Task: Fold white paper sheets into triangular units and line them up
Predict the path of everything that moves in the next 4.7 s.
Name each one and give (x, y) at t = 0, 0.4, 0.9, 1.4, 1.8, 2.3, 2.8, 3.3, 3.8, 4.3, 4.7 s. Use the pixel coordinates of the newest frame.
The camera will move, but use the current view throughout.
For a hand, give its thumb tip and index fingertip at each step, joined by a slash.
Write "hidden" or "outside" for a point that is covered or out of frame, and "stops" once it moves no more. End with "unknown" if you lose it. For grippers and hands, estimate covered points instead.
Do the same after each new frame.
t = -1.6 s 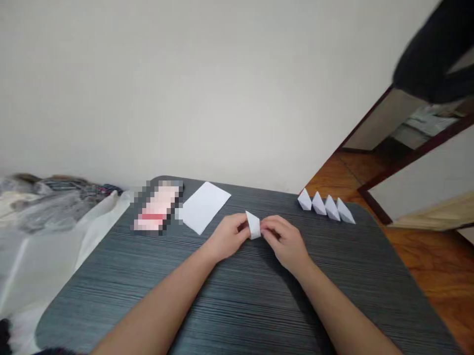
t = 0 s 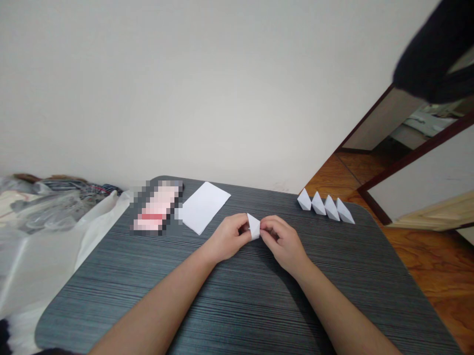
folded white paper boat: (254, 227) (255, 225) (256, 221) (258, 228) (286, 198) (292, 199) stops
white paper sheet: (204, 206) (204, 206) (204, 206) (204, 206) (204, 206) (204, 206) (204, 206) (200, 203) (201, 202) (201, 190) (242, 207)
left hand: (257, 231)/(254, 234) (253, 227)/(255, 232) (248, 220)/(254, 223) (250, 225)/(259, 227) (250, 222)/(256, 220) (249, 225)/(254, 225) (249, 224)/(253, 226) (229, 208)/(228, 200) (217, 205)/(213, 205) (204, 195)/(204, 198) (216, 198)/(221, 206)
right hand: (264, 231)/(259, 232) (265, 230)/(260, 228) (275, 225)/(270, 212) (270, 232)/(264, 231) (294, 209)/(290, 209) (297, 208)/(295, 210) (294, 209)/(295, 207) (265, 233)/(260, 213) (259, 243)/(254, 217) (258, 242)/(254, 216) (264, 232)/(259, 212)

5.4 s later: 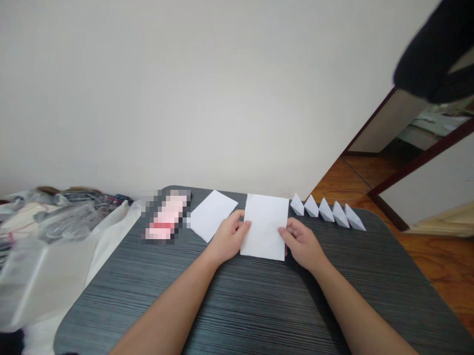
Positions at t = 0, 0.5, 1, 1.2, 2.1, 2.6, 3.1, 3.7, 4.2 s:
white paper sheet: (264, 227) (267, 240) (265, 237) (264, 237) (271, 231) (271, 230) (271, 242) (275, 260) (275, 264)
left hand: (251, 222)/(254, 220) (245, 223)/(253, 222) (255, 227)/(256, 218) (256, 228)/(255, 213) (258, 227)/(260, 233) (259, 229)/(259, 233) (260, 236)/(258, 243) (262, 249)/(256, 258) (263, 252)/(259, 261)

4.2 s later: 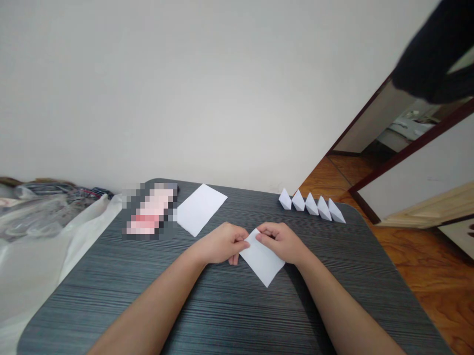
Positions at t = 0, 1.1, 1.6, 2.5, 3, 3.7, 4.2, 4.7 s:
white paper sheet: (262, 256) (262, 254) (260, 238) (254, 231) (254, 229) (252, 225) (250, 222) (247, 218)
left hand: (251, 245)/(246, 254) (250, 241)/(248, 248) (250, 229)/(248, 241) (243, 220)/(238, 235) (244, 220)/(241, 233) (244, 220)/(242, 227) (241, 217)/(240, 225) (239, 215)/(236, 224)
right hand: (259, 237)/(254, 239) (262, 234)/(262, 243) (269, 222)/(264, 226) (265, 223)/(264, 236) (264, 223)/(266, 238) (261, 229)/(262, 238) (259, 232)/(259, 240) (257, 234)/(259, 244)

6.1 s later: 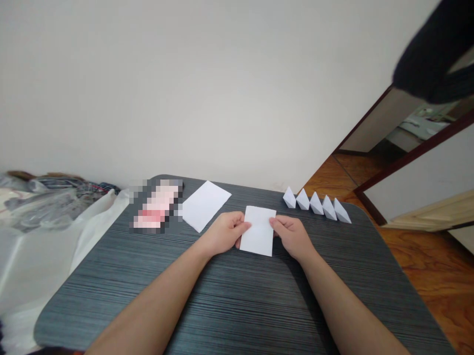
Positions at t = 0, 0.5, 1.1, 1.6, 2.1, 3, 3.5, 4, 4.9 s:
white paper sheet: (258, 231) (258, 235) (256, 224) (256, 220) (257, 222) (255, 226) (254, 223) stops
left hand: (250, 223)/(244, 233) (252, 227)/(245, 236) (248, 217)/(244, 227) (247, 215)/(247, 223) (248, 217)/(250, 223) (247, 217)/(248, 218) (246, 215)/(247, 215) (246, 215)/(247, 213) (252, 222)/(250, 219)
right hand: (271, 220)/(268, 231) (276, 216)/(271, 225) (269, 223)/(271, 237) (268, 225)/(267, 237) (270, 223)/(264, 224) (272, 222)/(263, 218) stops

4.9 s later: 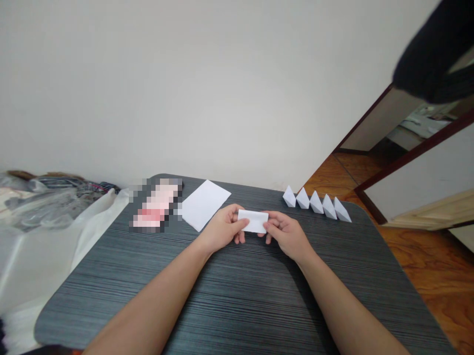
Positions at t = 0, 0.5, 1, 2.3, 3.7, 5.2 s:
white paper sheet: (253, 221) (253, 223) (253, 225) (253, 228) (253, 228) (253, 238)
left hand: (251, 220)/(249, 218) (254, 223)/(250, 221) (254, 226)/(252, 225) (253, 227)/(252, 226) (254, 228)/(252, 228) (255, 226)/(258, 232)
right hand: (265, 224)/(261, 214) (265, 224)/(260, 216) (266, 223)/(263, 225) (267, 221)/(266, 230) (267, 223)/(266, 231) (261, 229)/(259, 238)

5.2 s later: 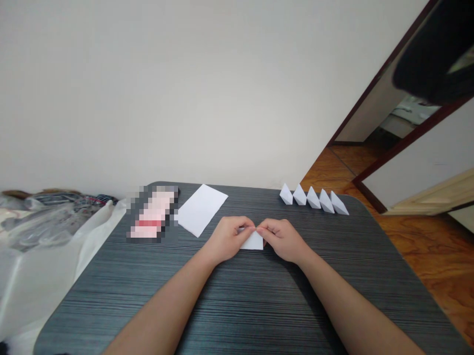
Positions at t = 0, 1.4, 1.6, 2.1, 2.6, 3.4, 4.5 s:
white paper sheet: (253, 240) (253, 228) (254, 228) (258, 238) (254, 233) (252, 230) (250, 232)
left hand: (253, 227)/(257, 233) (246, 220)/(246, 228) (247, 223)/(244, 237) (254, 230)/(248, 248) (248, 225)/(244, 242) (247, 223)/(247, 231) (243, 218)/(243, 229)
right hand: (260, 230)/(259, 239) (267, 222)/(266, 231) (266, 222)/(264, 227) (261, 228)/(258, 233) (263, 223)/(263, 232) stops

